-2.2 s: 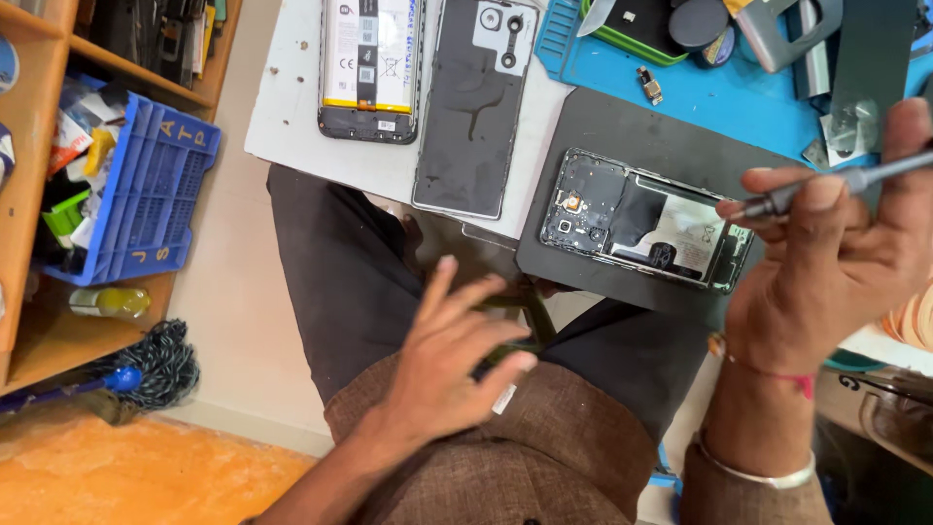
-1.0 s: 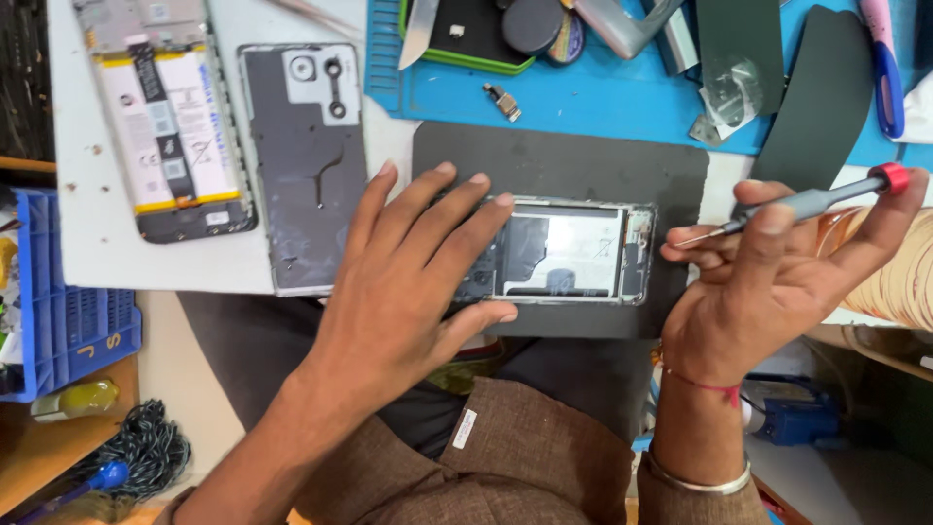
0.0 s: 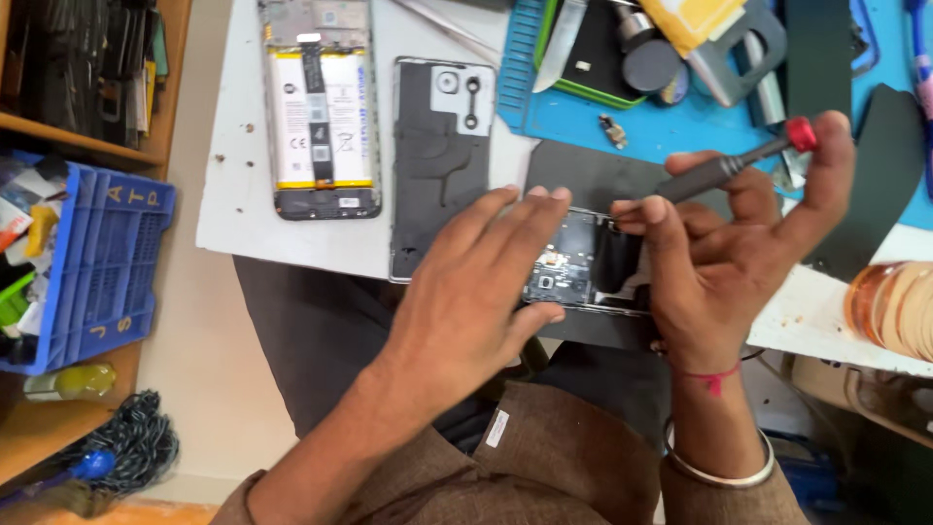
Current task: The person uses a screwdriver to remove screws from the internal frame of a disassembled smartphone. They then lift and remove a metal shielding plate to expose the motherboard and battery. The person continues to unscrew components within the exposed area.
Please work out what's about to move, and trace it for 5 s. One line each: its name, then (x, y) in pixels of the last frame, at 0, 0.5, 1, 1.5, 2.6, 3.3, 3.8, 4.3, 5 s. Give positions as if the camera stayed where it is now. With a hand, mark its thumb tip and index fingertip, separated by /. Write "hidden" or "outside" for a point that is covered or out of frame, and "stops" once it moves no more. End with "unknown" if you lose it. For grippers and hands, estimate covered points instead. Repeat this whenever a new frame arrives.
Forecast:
grey precision screwdriver with red cap: (714, 174) (656, 201) (670, 192) (669, 203) (655, 199) (660, 195) (670, 182) (718, 226) (676, 254)
left hand: (559, 319)/(559, 193) (553, 309)/(548, 194) (554, 308)/(549, 195) (557, 312)/(547, 190) (557, 318)/(523, 189) (556, 317)/(524, 237) (555, 316)/(523, 236) (558, 320)/(528, 240) (560, 321)/(531, 241)
right hand: (661, 221)/(822, 160) (617, 216)/(729, 186) (656, 198)/(763, 173) (666, 215)/(750, 176) (626, 217)/(730, 162) (630, 223)/(724, 176) (628, 218)/(746, 164) (671, 237)/(806, 221) (636, 268)/(747, 240)

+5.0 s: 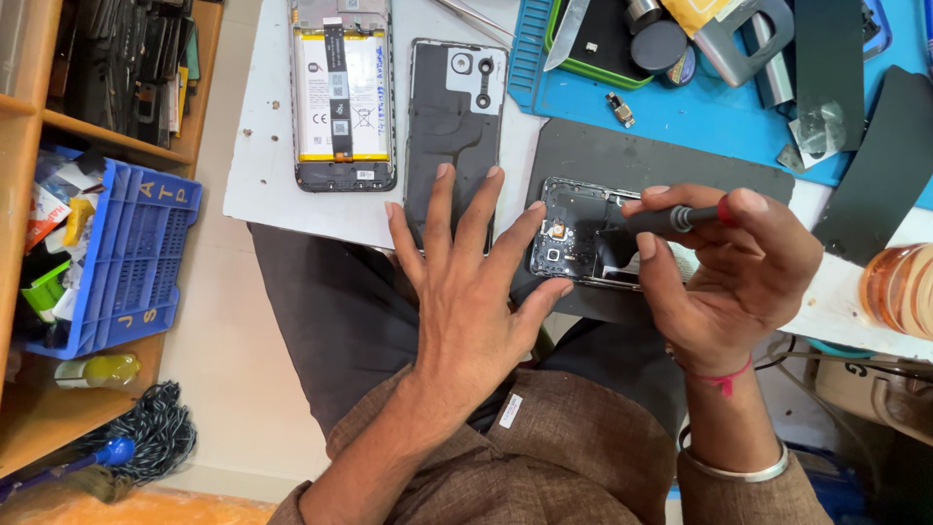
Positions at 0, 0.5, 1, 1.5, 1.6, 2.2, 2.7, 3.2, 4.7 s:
grey precision screwdriver with red cap: (675, 219) (653, 224) (657, 208) (656, 216) (654, 225) (657, 222) (654, 212) (709, 243) (625, 251)
right hand: (638, 237)/(738, 198) (631, 249)/(722, 212) (641, 235)/(716, 192) (633, 234)/(724, 186) (635, 234)/(725, 190) (634, 242)/(720, 202) (622, 240)/(710, 193) (663, 252)/(794, 239) (626, 282)/(669, 251)

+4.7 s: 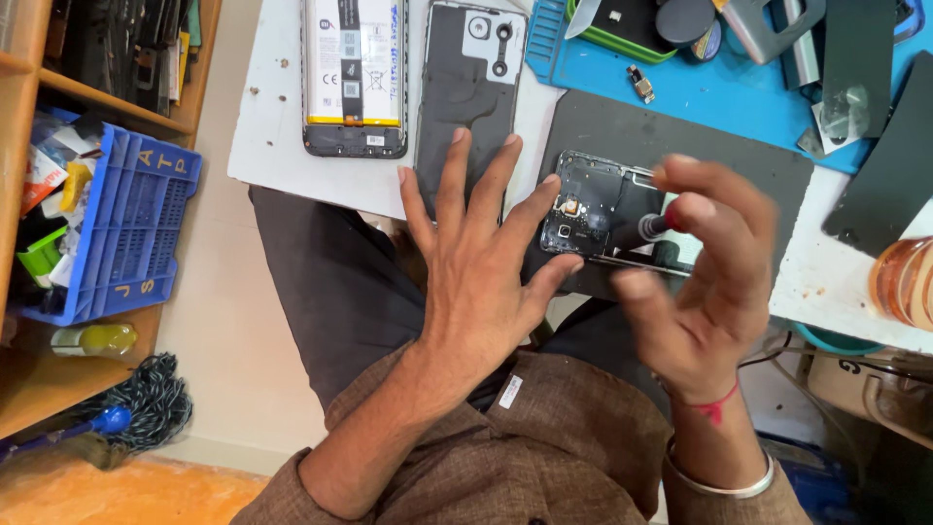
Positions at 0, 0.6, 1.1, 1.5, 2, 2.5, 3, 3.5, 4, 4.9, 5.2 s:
grey precision screwdriver with red cap: (647, 227) (665, 243) (664, 224) (663, 227) (662, 221) (652, 244) (627, 254) (615, 272) (614, 263) (625, 248) (621, 254)
right hand: (646, 261)/(697, 226) (656, 264)/(720, 223) (660, 252)/(733, 208) (640, 252)/(720, 214) (634, 255)/(720, 220) (621, 251)/(722, 237) (594, 261)/(666, 243) (612, 283)/(665, 279) (591, 271)/(665, 256) (599, 270)/(683, 242) (599, 267)/(670, 235)

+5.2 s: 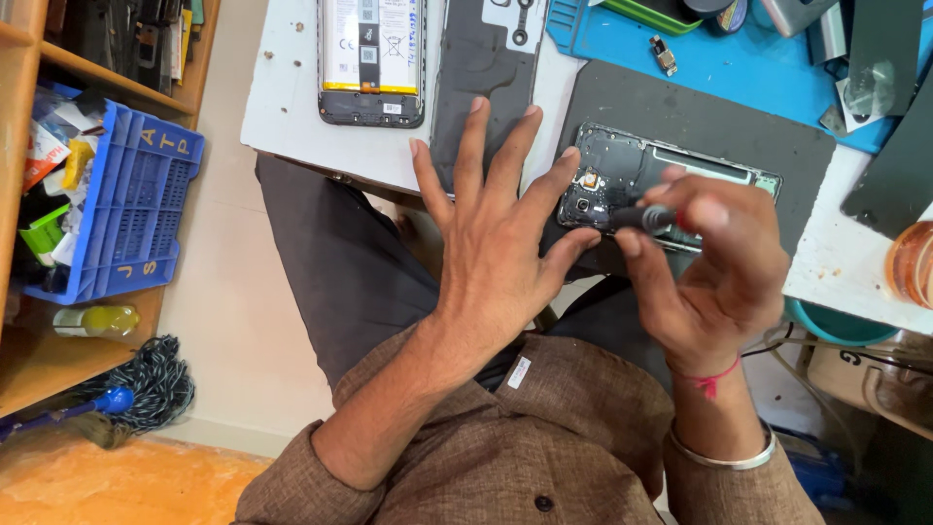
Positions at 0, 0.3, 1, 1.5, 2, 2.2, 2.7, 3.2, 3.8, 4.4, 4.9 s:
grey precision screwdriver with red cap: (650, 219) (666, 223) (677, 213) (679, 212) (648, 208) (646, 207) (619, 226) (605, 242) (609, 213) (616, 213) (624, 213)
right hand: (624, 236)/(705, 194) (639, 233)/(734, 197) (640, 232)/(748, 199) (648, 225)/(777, 201) (611, 223)/(720, 190) (613, 218)/(721, 187) (589, 232)/(669, 201) (595, 245)/(634, 217) (586, 234)/(651, 190) (588, 244)/(651, 194) (599, 229)/(681, 193)

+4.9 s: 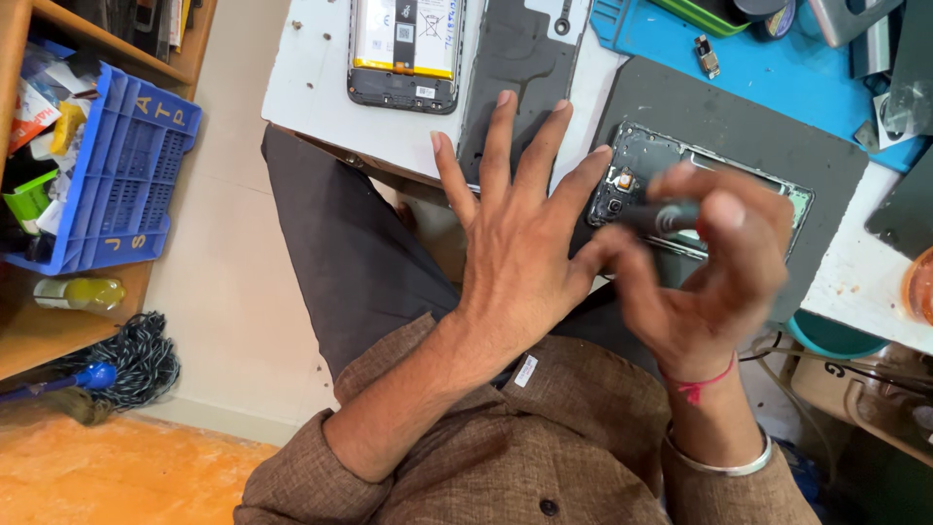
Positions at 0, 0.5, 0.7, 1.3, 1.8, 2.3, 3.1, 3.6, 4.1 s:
grey precision screwdriver with red cap: (663, 219) (713, 191) (713, 185) (669, 174) (675, 175) (685, 173) (678, 174) (691, 157) (729, 107)
right hand: (630, 233)/(734, 202) (665, 207)/(804, 184) (663, 205)/(794, 185) (642, 193)/(712, 145) (658, 198)/(733, 145) (657, 194)/(740, 149) (627, 198)/(741, 136) (653, 182)/(769, 112) (665, 143)/(811, 81)

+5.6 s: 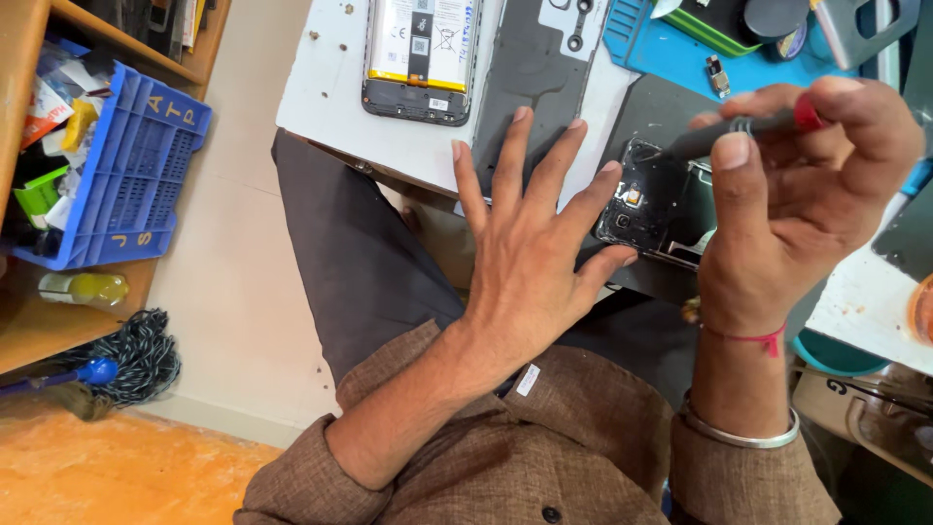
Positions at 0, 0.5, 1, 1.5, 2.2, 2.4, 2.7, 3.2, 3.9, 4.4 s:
grey precision screwdriver with red cap: (732, 131) (713, 140) (724, 130) (719, 123) (763, 102) (751, 105) (747, 103) (726, 108) (725, 97) (716, 89)
right hand: (713, 144)/(827, 95) (687, 150)/(800, 101) (702, 149)/(792, 105) (679, 151)/(787, 102) (691, 139)/(839, 81) (705, 131)/(846, 91) (698, 126)/(833, 89) (687, 128)/(791, 84) (708, 118)/(796, 63) (693, 128)/(788, 61)

